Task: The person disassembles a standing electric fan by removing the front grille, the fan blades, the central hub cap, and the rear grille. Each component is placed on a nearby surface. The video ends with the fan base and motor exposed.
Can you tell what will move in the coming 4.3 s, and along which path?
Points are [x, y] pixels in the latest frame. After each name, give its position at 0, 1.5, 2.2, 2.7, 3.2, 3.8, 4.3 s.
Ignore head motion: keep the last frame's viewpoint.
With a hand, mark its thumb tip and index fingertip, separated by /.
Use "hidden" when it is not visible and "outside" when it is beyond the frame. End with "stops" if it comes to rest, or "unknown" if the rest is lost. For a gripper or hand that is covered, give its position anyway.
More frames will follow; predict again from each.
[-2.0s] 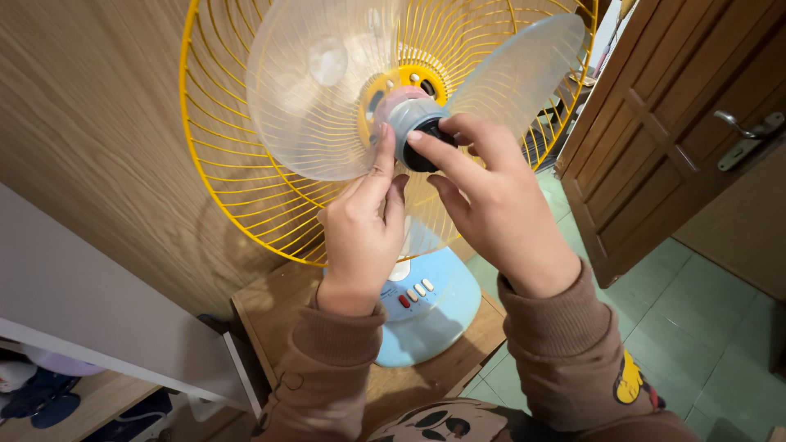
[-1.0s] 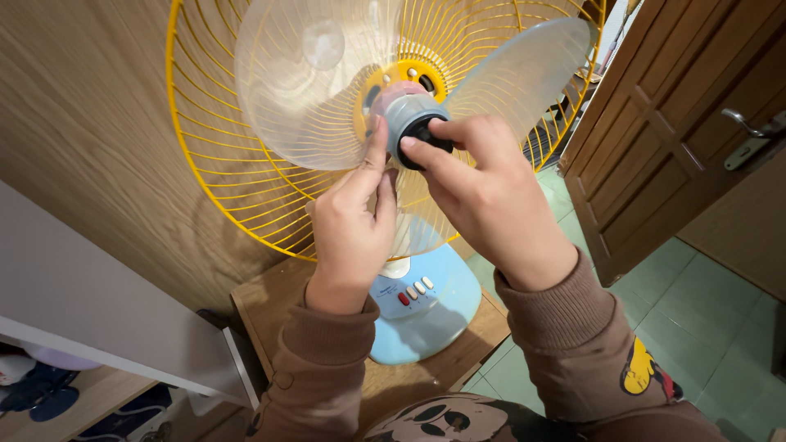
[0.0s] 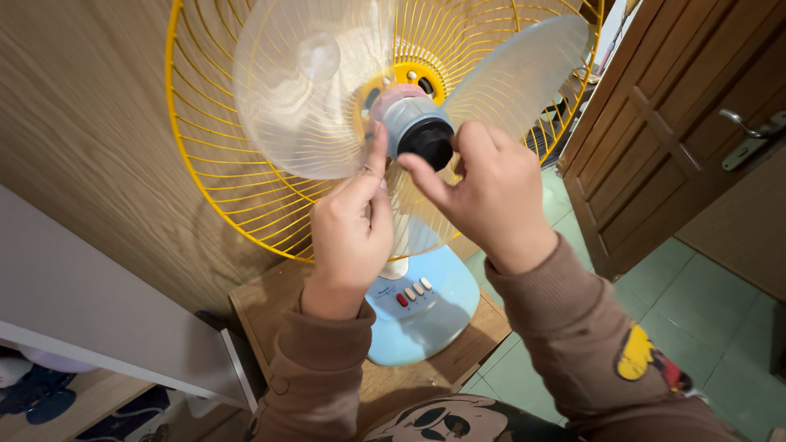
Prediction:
left hand: [378, 184]/[378, 122] [380, 189]/[375, 126] [378, 191]/[372, 125] [383, 191]/[375, 130] [388, 189]/[376, 128] [389, 191]/[376, 128] [396, 195]/[379, 131]
right hand: [407, 160]/[453, 153] [437, 175]/[463, 157] [445, 189]/[425, 152] [437, 182]/[442, 149] [446, 176]/[455, 156] [450, 183]/[446, 143] [432, 173]/[468, 161]

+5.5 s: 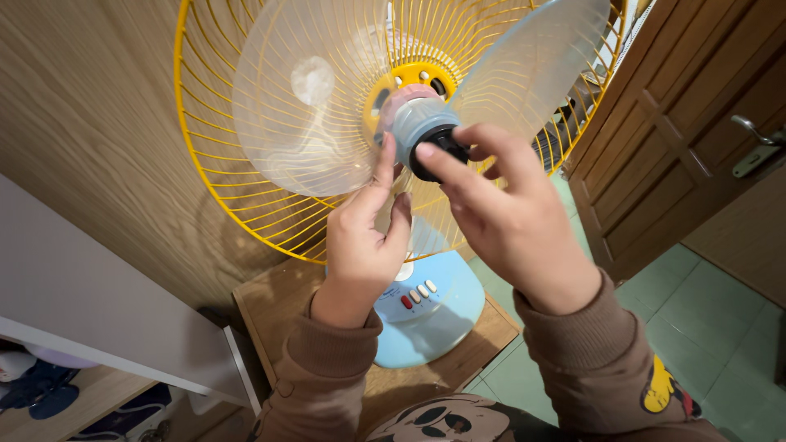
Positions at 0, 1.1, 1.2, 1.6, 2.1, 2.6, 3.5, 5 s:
black blade hub cap: [440, 153] [441, 155] [439, 156] [438, 154] [438, 158] [440, 159] [449, 174] [461, 353]
translucent three-blade fan propeller: [424, 125] [426, 125] [425, 125] [424, 123] [425, 127] [426, 125] [434, 129] [416, 143]
left hand: [406, 196]/[387, 134] [407, 197]/[387, 129] [405, 197]/[386, 130] [403, 197]/[383, 130] [403, 201]/[381, 136] [407, 199]/[385, 133] [407, 201]/[387, 134] [455, 374]/[458, 334]
right hand: [452, 191]/[440, 155] [437, 178]/[480, 177] [437, 189]/[464, 163] [432, 190]/[433, 144] [432, 186]/[471, 159] [443, 193]/[463, 147] [442, 193]/[476, 167] [454, 361]/[463, 337]

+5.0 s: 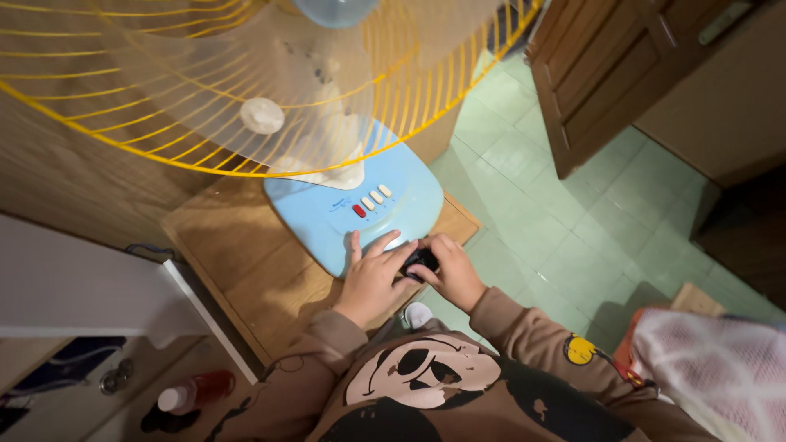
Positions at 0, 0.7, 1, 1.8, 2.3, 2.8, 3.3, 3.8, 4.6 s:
black blade hub cap: [419, 262] [560, 238] [718, 249] outside outside outside outside hidden hidden
left hand: [415, 282]/[414, 244] [544, 262]/[558, 202] [701, 269]/[719, 222] outside outside outside outside outside outside
right hand: [412, 270]/[420, 246] [581, 254]/[574, 227] [739, 272]/[739, 244] outside outside outside outside outside outside

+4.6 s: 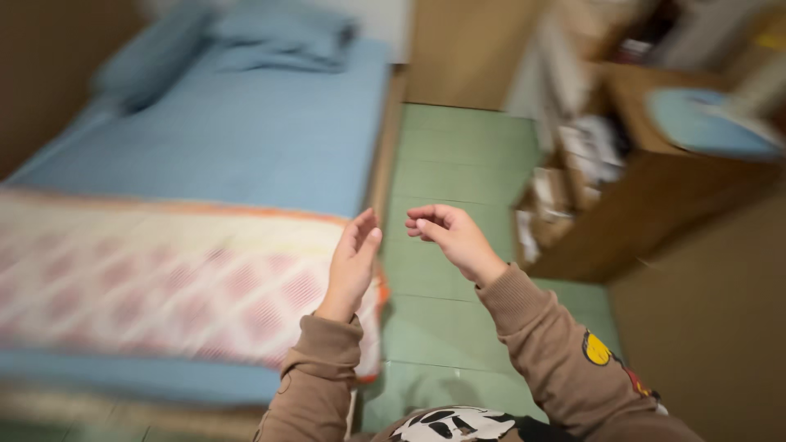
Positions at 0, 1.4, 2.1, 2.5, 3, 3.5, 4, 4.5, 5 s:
translucent three-blade fan propeller: hidden outside outside outside outside outside outside outside [779, 61]
left hand: [374, 231]/[371, 211] [703, 82]/[715, 80] outside outside outside outside outside [783, 43]/outside [762, 75]/[770, 92]
right hand: [418, 221]/[408, 213] outside outside outside outside outside outside outside [748, 85]/outside

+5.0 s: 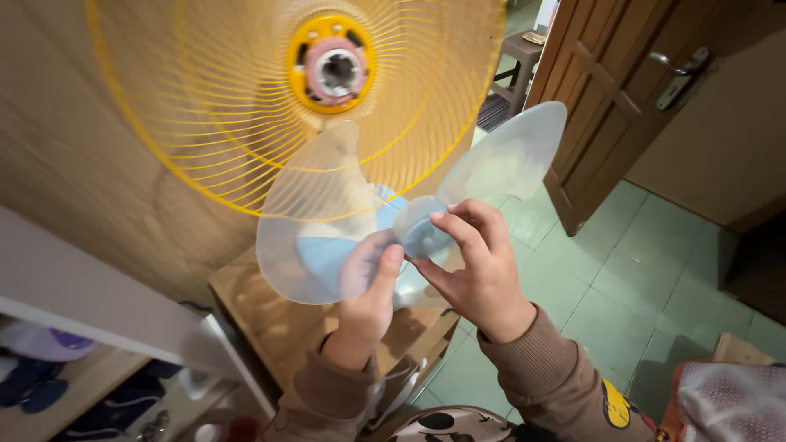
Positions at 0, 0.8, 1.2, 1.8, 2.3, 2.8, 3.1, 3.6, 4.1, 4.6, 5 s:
translucent three-blade fan propeller: [425, 228] [744, 239] outside outside outside outside outside outside outside outside hidden
left hand: [394, 250]/[407, 232] [680, 259]/[683, 247] outside outside outside outside outside outside outside outside outside
right hand: [415, 255]/[438, 213] [694, 265]/[768, 225] outside outside outside outside outside outside outside outside outside

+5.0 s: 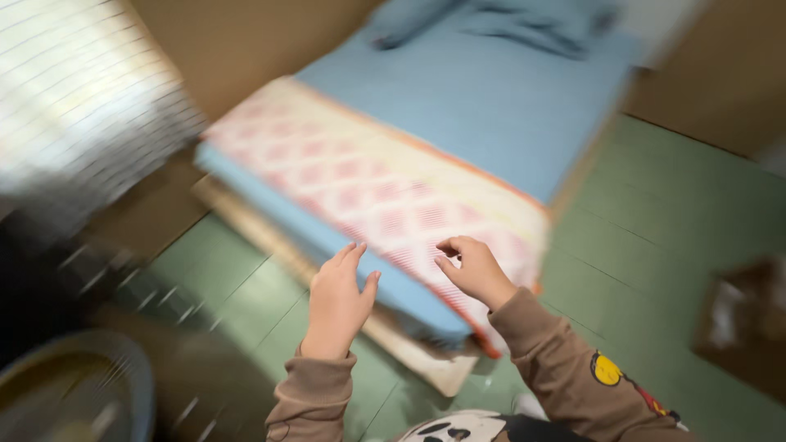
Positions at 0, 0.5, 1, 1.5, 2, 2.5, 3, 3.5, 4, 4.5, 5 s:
left hand: [377, 273]/[363, 244] [755, 381]/[765, 350] outside outside outside unknown
right hand: [439, 261]/[441, 249] outside outside outside unknown

